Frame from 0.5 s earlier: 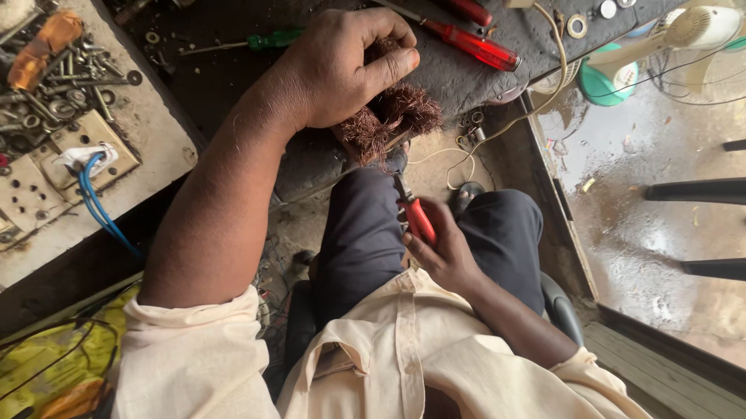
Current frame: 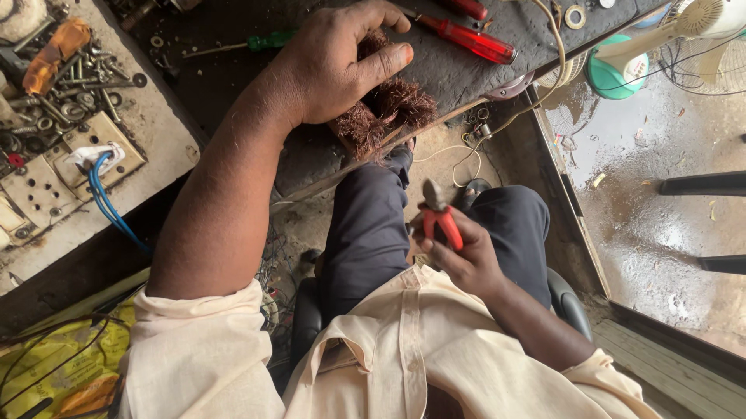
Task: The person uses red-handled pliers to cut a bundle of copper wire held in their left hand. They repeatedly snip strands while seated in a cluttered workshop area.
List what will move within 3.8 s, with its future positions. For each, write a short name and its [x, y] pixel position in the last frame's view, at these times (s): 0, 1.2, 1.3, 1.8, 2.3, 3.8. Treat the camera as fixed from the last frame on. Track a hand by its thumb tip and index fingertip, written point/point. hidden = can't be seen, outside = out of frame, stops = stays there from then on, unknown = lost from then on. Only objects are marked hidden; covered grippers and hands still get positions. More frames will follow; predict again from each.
red-handled pliers: [439, 218] [414, 172] [413, 174] [408, 173] [410, 178] [404, 171]
left hand: [406, 55]/[401, 26] [410, 55]/[397, 32] [411, 58]/[398, 38] [416, 63]/[408, 48] [423, 64]/[417, 47] [409, 50]/[398, 32]
right hand: [425, 245]/[418, 226] [421, 205]/[406, 180] [413, 203]/[405, 187] [392, 202]/[388, 184] [387, 195]/[389, 179] [397, 198]/[400, 163]

